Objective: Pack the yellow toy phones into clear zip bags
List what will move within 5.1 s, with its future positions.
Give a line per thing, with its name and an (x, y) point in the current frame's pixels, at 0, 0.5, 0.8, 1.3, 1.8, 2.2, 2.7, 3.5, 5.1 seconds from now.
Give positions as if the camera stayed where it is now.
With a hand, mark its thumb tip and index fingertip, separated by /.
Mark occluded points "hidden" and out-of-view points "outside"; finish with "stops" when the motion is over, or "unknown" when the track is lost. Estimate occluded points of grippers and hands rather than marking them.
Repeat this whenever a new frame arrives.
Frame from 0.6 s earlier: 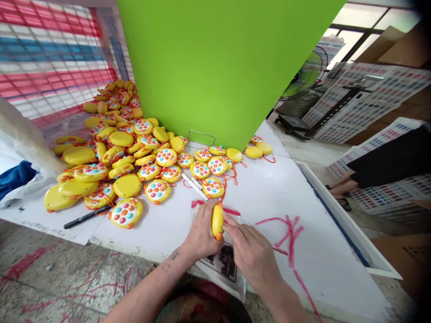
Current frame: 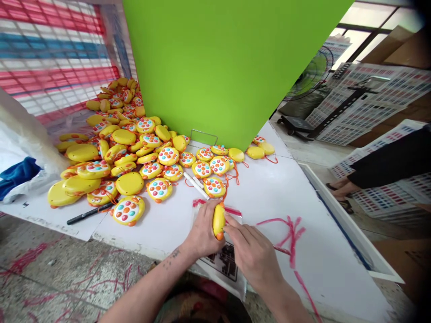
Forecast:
red craft knife: (275, 249) (273, 245) (275, 245) (276, 243) (275, 239) (278, 241) (279, 240) (276, 242) (262, 219)
left hand: (220, 235)/(222, 203) (218, 234)/(221, 202) (225, 231)/(221, 202) (224, 231)/(221, 202) (224, 231)/(220, 203) (224, 233)/(222, 204) (224, 234)/(221, 204) (223, 232)/(220, 203) (223, 226)/(225, 205)
right hand: (237, 231)/(222, 228) (235, 230)/(222, 227) (230, 227)/(223, 227) (229, 226)/(223, 226) (229, 226)/(223, 228) (232, 227)/(225, 229) (233, 225)/(224, 226) (229, 226)/(222, 229) (201, 232)/(197, 209)

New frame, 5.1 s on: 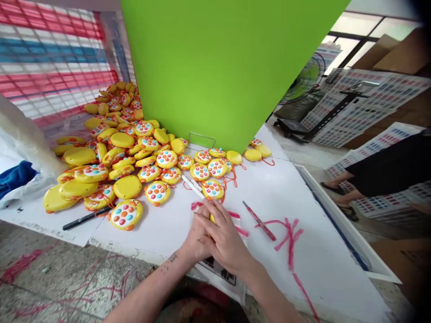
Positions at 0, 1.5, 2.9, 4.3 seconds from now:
yellow toy phone: (212, 219) (237, 217) (228, 231) (230, 260)
clear zip bag: (219, 262) (234, 258) (235, 250) (242, 262)
left hand: (223, 230)/(224, 208) (222, 229)/(223, 229) (226, 227)/(229, 228) (225, 222)/(223, 224)
right hand: (201, 236)/(197, 213) (243, 237)/(245, 207) (243, 232)/(237, 214) (238, 230)/(231, 215)

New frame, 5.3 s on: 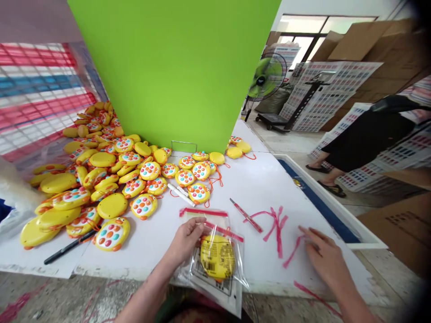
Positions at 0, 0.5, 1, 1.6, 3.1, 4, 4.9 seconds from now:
yellow toy phone: (217, 256) (218, 256) (220, 256) (236, 237) hidden hidden hidden
yellow toy phone: (185, 177) (185, 177) (185, 177) (185, 177) (232, 203) (214, 209) (212, 232)
clear zip bag: (217, 256) (218, 256) (220, 256) (238, 239) hidden hidden hidden
clear zip bag: hidden hidden hidden (214, 269) (211, 253) (214, 253) (214, 251)
pink peel-off strip: (294, 250) (309, 264) stops
left hand: (205, 225)/(207, 223) (209, 228)/(210, 229) (203, 234)/(204, 237) (214, 246)/(210, 249) (211, 233)/(214, 225) (217, 240)/(221, 240) (208, 225)/(208, 229)
right hand: (312, 241)/(303, 230) (227, 232)/(222, 233) (241, 241)/(236, 243) (257, 224)/(252, 223) (240, 203)/(243, 191) (219, 213)/(221, 199) (232, 210)/(226, 208)

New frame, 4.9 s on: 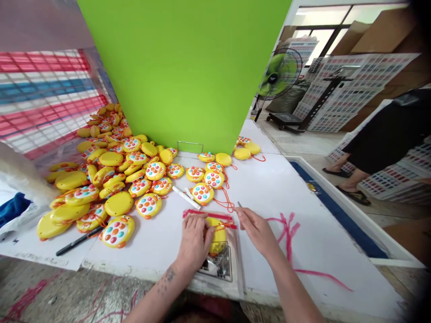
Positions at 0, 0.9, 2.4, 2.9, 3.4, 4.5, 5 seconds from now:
yellow toy phone: (215, 235) (207, 257) (223, 277) (217, 261) (215, 262) (219, 256) (286, 193)
clear zip bag: (216, 254) (212, 254) (223, 267) (220, 257) (218, 255) (220, 256) (289, 193)
pink peel-off strip: hidden hidden (223, 238) (324, 281) (331, 287) stops
left hand: (211, 228)/(211, 231) (204, 223)/(204, 211) (216, 240)/(228, 234) (209, 230)/(209, 226) (209, 233)/(209, 238) (196, 237)/(198, 241) (209, 242)/(213, 238)
right hand: (236, 212)/(230, 210) (232, 226)/(229, 214) (233, 221)/(229, 210) (333, 255)/(339, 236) (249, 233)/(245, 223) (245, 221)/(235, 216) (311, 213)/(335, 204)

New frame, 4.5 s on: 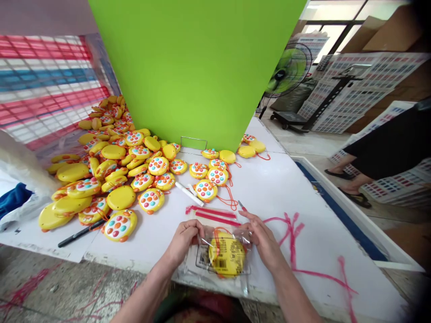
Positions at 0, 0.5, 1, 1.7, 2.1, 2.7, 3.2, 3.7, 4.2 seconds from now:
yellow toy phone: (226, 254) (297, 192) hidden hidden hidden hidden hidden hidden hidden
yellow toy phone: (205, 189) (205, 189) (202, 191) (245, 226) (227, 220) (219, 242) (216, 257) (225, 260) (228, 264)
clear zip bag: (224, 254) (298, 193) hidden hidden hidden hidden hidden hidden hidden
left hand: (200, 233)/(203, 237) (212, 239)/(217, 235) (221, 236)/(218, 236) (225, 238)/(223, 216) (224, 239)/(225, 235) (217, 230)/(217, 228) (207, 222)/(199, 204) (213, 225)/(216, 227) (217, 236)/(226, 229)
right hand: (251, 220)/(240, 214) (321, 215)/(346, 206) (211, 203)/(198, 188) (256, 226)/(246, 208) (234, 218)/(231, 205) (235, 227)/(228, 215) (242, 229)/(237, 210) (240, 230)/(236, 213) (237, 220)/(231, 209)

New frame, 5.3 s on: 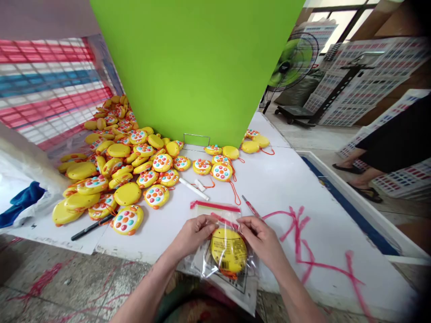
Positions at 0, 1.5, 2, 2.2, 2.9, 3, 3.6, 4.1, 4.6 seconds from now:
yellow toy phone: (228, 249) (342, 172) hidden hidden hidden hidden hidden hidden hidden
yellow toy phone: (222, 171) (222, 171) (218, 172) (216, 188) (250, 230) (246, 219) (214, 210) (219, 223) (219, 222)
clear zip bag: (228, 251) (343, 173) hidden hidden hidden hidden hidden hidden hidden
left hand: (217, 225)/(220, 226) (217, 238)/(215, 224) (217, 223)/(214, 222) (217, 222)/(217, 222) (219, 225)/(222, 223) (221, 228)/(222, 226) (219, 223)/(216, 225) (215, 220)/(217, 222) (215, 220)/(216, 221)
right hand: (239, 225)/(236, 224) (322, 192)/(346, 175) (216, 182)/(213, 167) (218, 197)/(211, 183) (252, 241)/(243, 217) (247, 227)/(241, 205) (214, 206)/(207, 198) (234, 211)/(226, 207) (233, 218)/(225, 210)

